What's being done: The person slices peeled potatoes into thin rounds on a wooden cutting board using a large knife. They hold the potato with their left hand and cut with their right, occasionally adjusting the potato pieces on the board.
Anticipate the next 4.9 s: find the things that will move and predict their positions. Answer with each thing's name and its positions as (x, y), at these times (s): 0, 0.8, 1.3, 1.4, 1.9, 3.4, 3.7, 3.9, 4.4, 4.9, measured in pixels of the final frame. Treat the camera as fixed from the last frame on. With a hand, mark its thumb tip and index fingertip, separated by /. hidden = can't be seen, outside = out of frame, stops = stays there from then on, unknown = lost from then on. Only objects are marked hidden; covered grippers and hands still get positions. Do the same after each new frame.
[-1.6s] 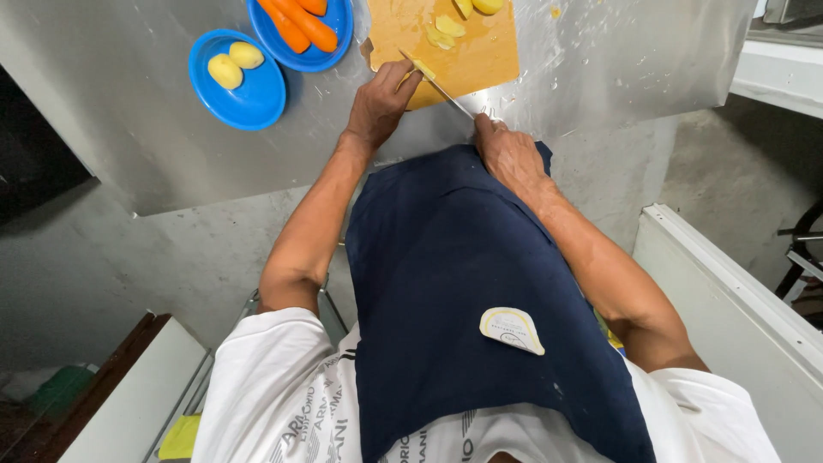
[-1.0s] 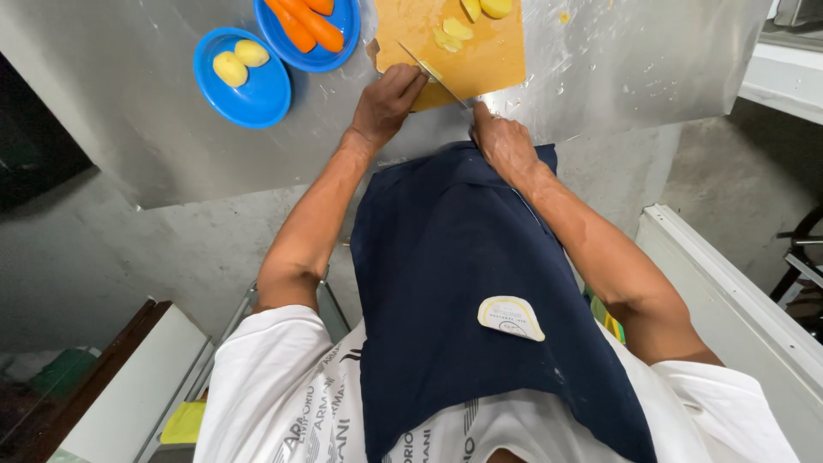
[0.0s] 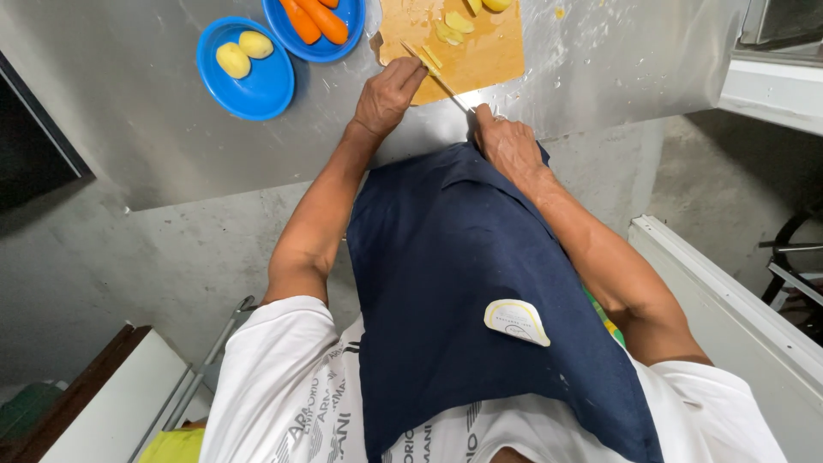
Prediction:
large kitchen knife: (446, 91) (445, 83) (452, 88) (448, 90) (448, 93) (501, 64) (496, 74) (486, 87) (460, 81) (457, 80)
left hand: (417, 78)/(423, 68) (419, 81)/(426, 74) (417, 79)/(420, 73) (416, 79)/(421, 72) (415, 79)/(421, 70) (422, 71)/(438, 58) (424, 64)/(440, 52) (424, 64)/(428, 44) (416, 71)/(417, 52) (421, 72)/(419, 61)
right hand: (480, 131)/(487, 121) (472, 123)/(481, 117) (478, 127)/(489, 124) (478, 129)/(487, 125) (481, 133)/(489, 130) (514, 117)/(523, 121) (514, 125)/(523, 133) (509, 129)/(519, 134) (488, 122)/(497, 120) (485, 120)/(495, 119)

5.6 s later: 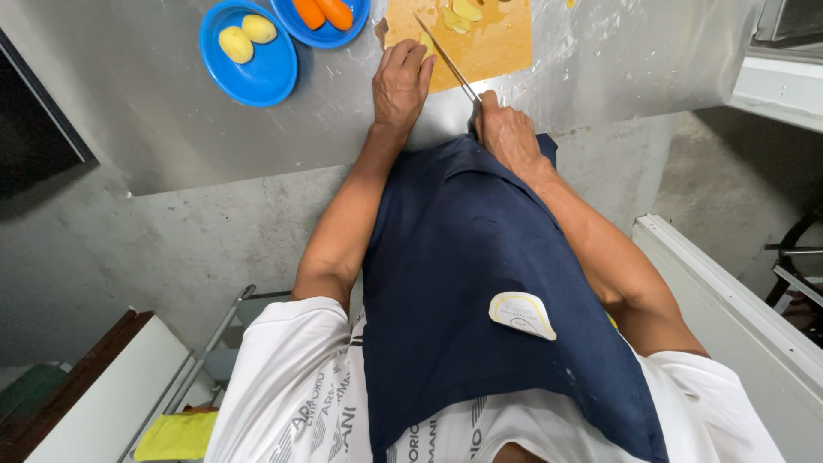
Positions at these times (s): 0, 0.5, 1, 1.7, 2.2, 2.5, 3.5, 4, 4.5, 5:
large kitchen knife: (455, 71) (456, 73) (452, 79) (453, 63) (447, 76) (445, 75) (446, 75) (449, 78) (448, 55) (456, 55)
small bunch of cut potato pieces: (426, 44) (427, 43) (427, 46) (428, 45) (428, 43) (428, 44) (428, 38) (425, 39) (432, 28) (426, 38)
left hand: (431, 57)/(426, 47) (430, 57)/(425, 44) (430, 60)/(425, 47) (429, 66)/(424, 50) (426, 63)/(424, 50) (426, 65)/(426, 54) (419, 63)/(422, 53) (419, 65)/(417, 62) (427, 54)/(430, 46) (420, 50)/(420, 41)
right hand: (482, 113)/(491, 113) (485, 115)/(495, 115) (487, 119)/(492, 115) (479, 107)/(488, 106) (483, 118)/(488, 115) (480, 119)/(483, 112) (481, 116)/(486, 113) (473, 120)/(477, 114) (480, 96)/(483, 95) (480, 102)/(488, 103)

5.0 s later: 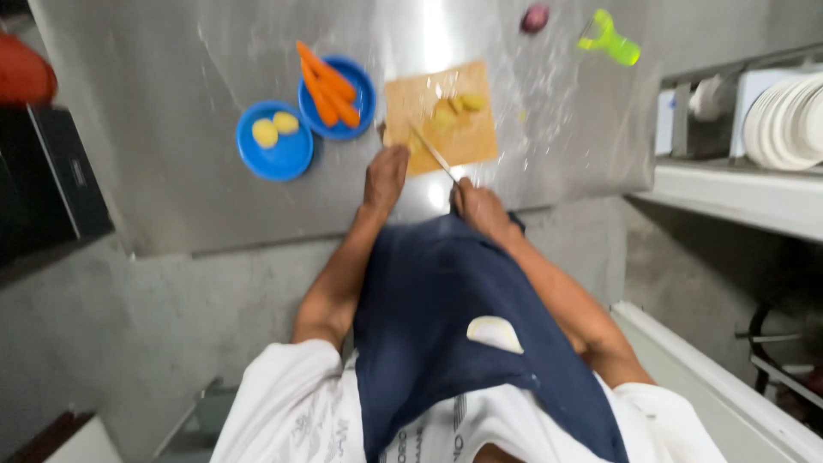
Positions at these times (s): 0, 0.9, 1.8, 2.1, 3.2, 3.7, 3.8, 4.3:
large kitchen knife: (436, 156) (437, 168) (445, 171) (452, 185) (453, 181) (438, 176) (438, 177) (431, 169)
right hand: (456, 190)/(463, 191) (457, 196)/(466, 198) (466, 202)/(476, 204) (474, 215)/(485, 215) (474, 210)/(484, 213) (463, 207)/(469, 207) (463, 207)/(469, 208) (456, 198)/(464, 197)

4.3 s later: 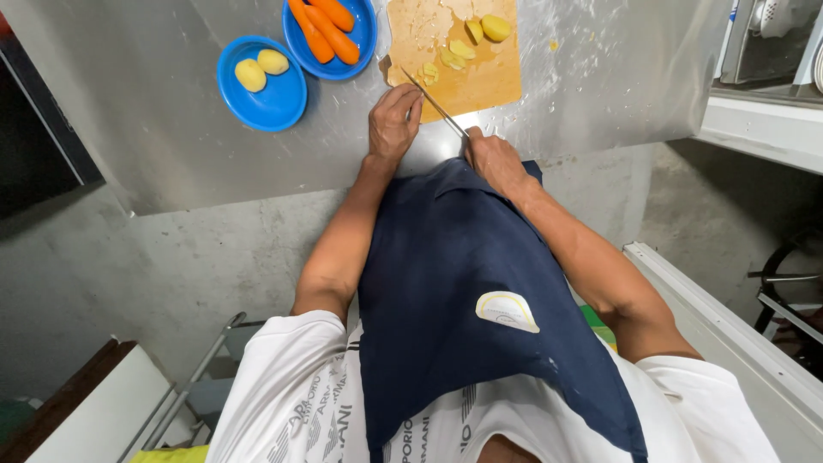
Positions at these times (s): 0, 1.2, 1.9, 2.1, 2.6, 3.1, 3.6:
large kitchen knife: (441, 112) (472, 130) (510, 100) (482, 101) (459, 116) (446, 109) (440, 104)
small bunch of cut potato pieces: (427, 76) (423, 80) (392, 72) (392, 72) (398, 94) (403, 96) (389, 89)
left hand: (418, 100)/(419, 93) (413, 71)/(418, 61) (408, 105)/(410, 88) (385, 105)/(374, 79) (392, 101)/(394, 78) (400, 102)/(400, 82) (402, 93)/(400, 75)
right hand: (469, 148)/(477, 146) (498, 161)/(518, 158) (527, 141)/(523, 149) (514, 132)/(515, 139) (492, 127)/(491, 131) (472, 115)/(475, 121) (467, 112)/(470, 117)

